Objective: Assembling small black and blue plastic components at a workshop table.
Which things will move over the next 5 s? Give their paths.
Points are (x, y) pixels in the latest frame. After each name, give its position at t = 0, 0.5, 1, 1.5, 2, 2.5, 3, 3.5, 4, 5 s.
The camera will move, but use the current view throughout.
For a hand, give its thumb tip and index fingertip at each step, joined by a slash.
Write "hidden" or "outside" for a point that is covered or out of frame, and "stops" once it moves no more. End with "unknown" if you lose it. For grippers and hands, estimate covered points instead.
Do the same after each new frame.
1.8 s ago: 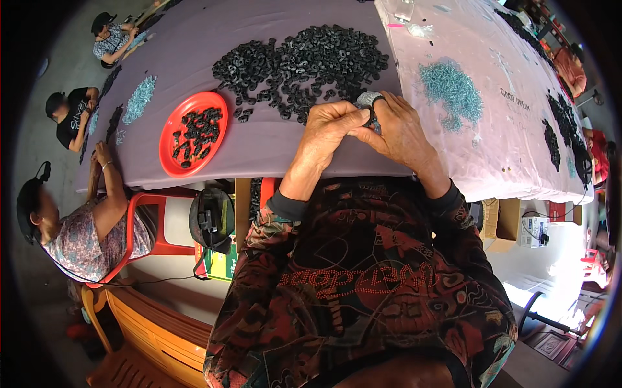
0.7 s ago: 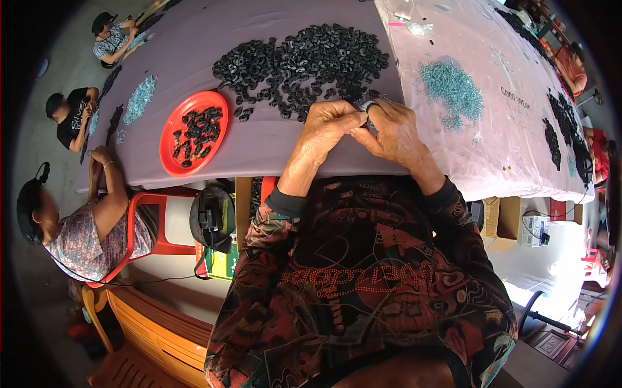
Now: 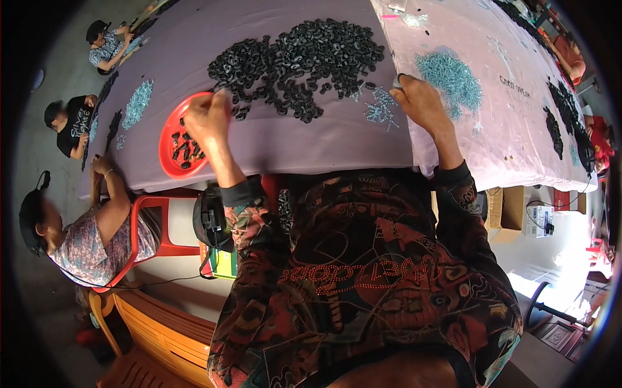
left hand: (222, 92)/(213, 100) (182, 146)/(177, 148) (206, 111)/(197, 116) (249, 110)/(244, 105) (276, 95)/(272, 89) (355, 101)/(352, 108) (346, 91)/(348, 106) (286, 112)/(273, 109) (304, 98)/(294, 94) (355, 117)/(355, 112)
right hand: (393, 90)/(404, 89) (355, 109)/(359, 105) (367, 105)/(367, 100) (362, 112)/(362, 108) (365, 104)/(364, 100) (361, 103)/(363, 98) (367, 96)/(363, 94) (374, 89)/(372, 87) (369, 91)/(370, 88) (369, 104)/(369, 98)

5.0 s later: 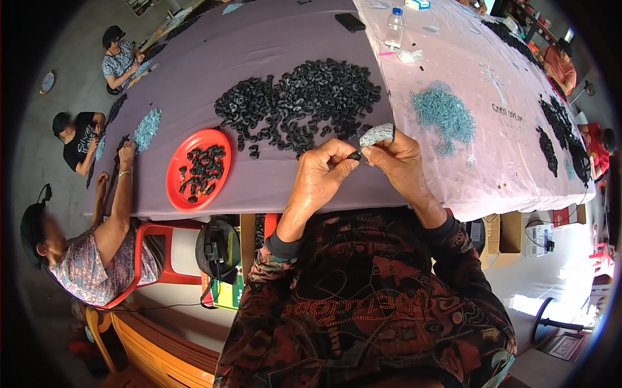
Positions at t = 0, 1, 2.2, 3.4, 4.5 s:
small black plastic clip: (356, 155) (355, 153) (361, 160) (366, 161) (401, 208)
left hand: (353, 161)/(353, 157) (355, 157)/(356, 153) (362, 168)/(361, 154) (369, 167)/(369, 164) (400, 216)/(396, 208)
right hand: (366, 149)/(366, 143) (375, 155)/(373, 150) (380, 154)/(378, 141) (376, 158)/(372, 150) (365, 138)/(369, 137)

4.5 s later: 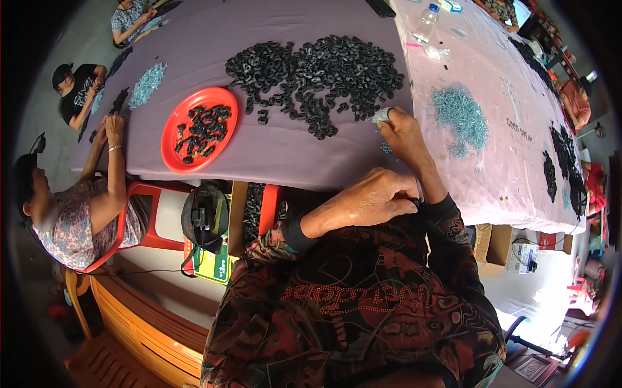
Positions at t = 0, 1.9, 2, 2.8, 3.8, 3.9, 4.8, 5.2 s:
small black plastic clip: (415, 202) (383, 137) (382, 138) (388, 144) (380, 142) (380, 142) (376, 133) (374, 134)
left hand: (412, 209)/(410, 201) (384, 144)/(380, 140) (384, 145)/(380, 140) (389, 151)/(389, 147) (378, 146)/(377, 144) (377, 145)/(375, 144) (373, 137)/(371, 139) (375, 137)/(374, 139)
right hand: (383, 123)/(387, 123) (407, 126)/(402, 120) (407, 127)/(402, 121) (398, 140)/(398, 138) (392, 152)/(398, 149) (392, 150)/(397, 148) (389, 142)/(391, 140) (375, 151)/(387, 138)

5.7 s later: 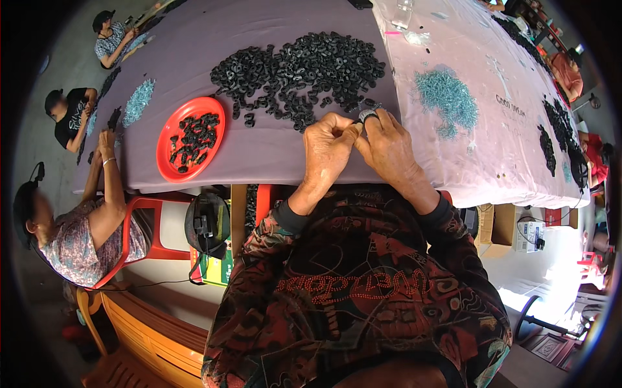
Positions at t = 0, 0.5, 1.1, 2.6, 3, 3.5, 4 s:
left hand: (357, 126)/(356, 129) (356, 121)/(363, 127) (357, 120)/(363, 126) (363, 128)/(364, 129) (369, 129)/(369, 130) (364, 125)/(364, 128) (363, 127)/(364, 132)
right hand: (358, 136)/(369, 127) (357, 136)/(374, 127) (351, 137)/(368, 121) (374, 117)/(369, 123) (376, 116)/(371, 123) (373, 122)/(370, 121) (367, 141)/(379, 134)

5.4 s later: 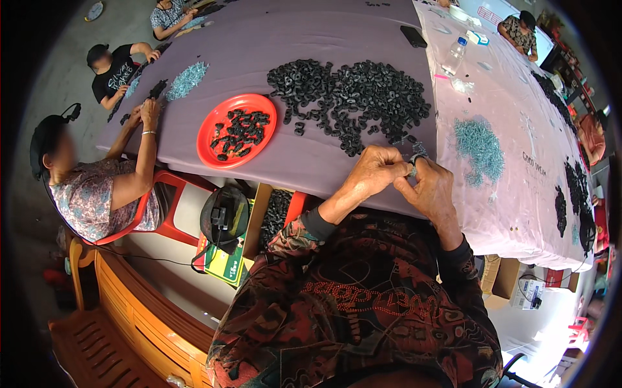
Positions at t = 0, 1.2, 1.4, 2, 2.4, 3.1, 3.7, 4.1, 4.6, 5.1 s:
small black plastic clip: hidden hidden hidden (395, 149) (369, 121) hidden hidden (367, 113) stops
left hand: (407, 167)/(402, 175) (408, 162)/(404, 173) (406, 155)/(404, 170) (392, 143)/(393, 155) (362, 117)/(367, 126) (347, 109)/(349, 111) (358, 116)/(360, 103) (373, 122)/(368, 99) (378, 129)/(371, 104) (375, 128)/(366, 108)
right hand: (395, 177)/(417, 175) (395, 174)/(414, 168) (393, 172)/(414, 167) (414, 159)/(432, 161) (430, 154)/(438, 156) (417, 162)/(421, 159) (419, 165)/(421, 161) (421, 162)/(423, 159) (416, 155)/(425, 157) (414, 156)/(418, 156)

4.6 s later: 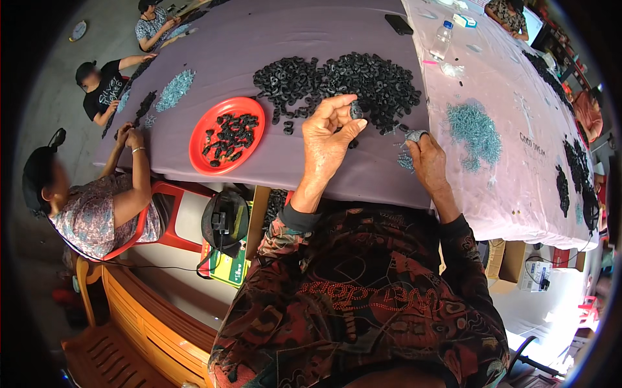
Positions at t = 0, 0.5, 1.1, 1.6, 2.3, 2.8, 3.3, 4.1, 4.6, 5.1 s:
left hand: (365, 122)/(355, 97) (362, 121)/(350, 101) (363, 120)/(348, 104) (365, 121)/(348, 106) (279, 108)/(265, 102) (209, 138)/(211, 129) (227, 130)/(221, 124) (377, 204)/(380, 197) (371, 200)/(375, 193) (352, 214)/(359, 205)
right hand: (409, 144)/(418, 146) (407, 146)/(411, 145) (380, 171)/(382, 166) (378, 172)/(380, 169) (380, 171)/(382, 167) (379, 168)/(383, 165) (382, 169)/(384, 166) (380, 165)/(389, 165) (376, 169)/(388, 170) (369, 198)/(377, 193)

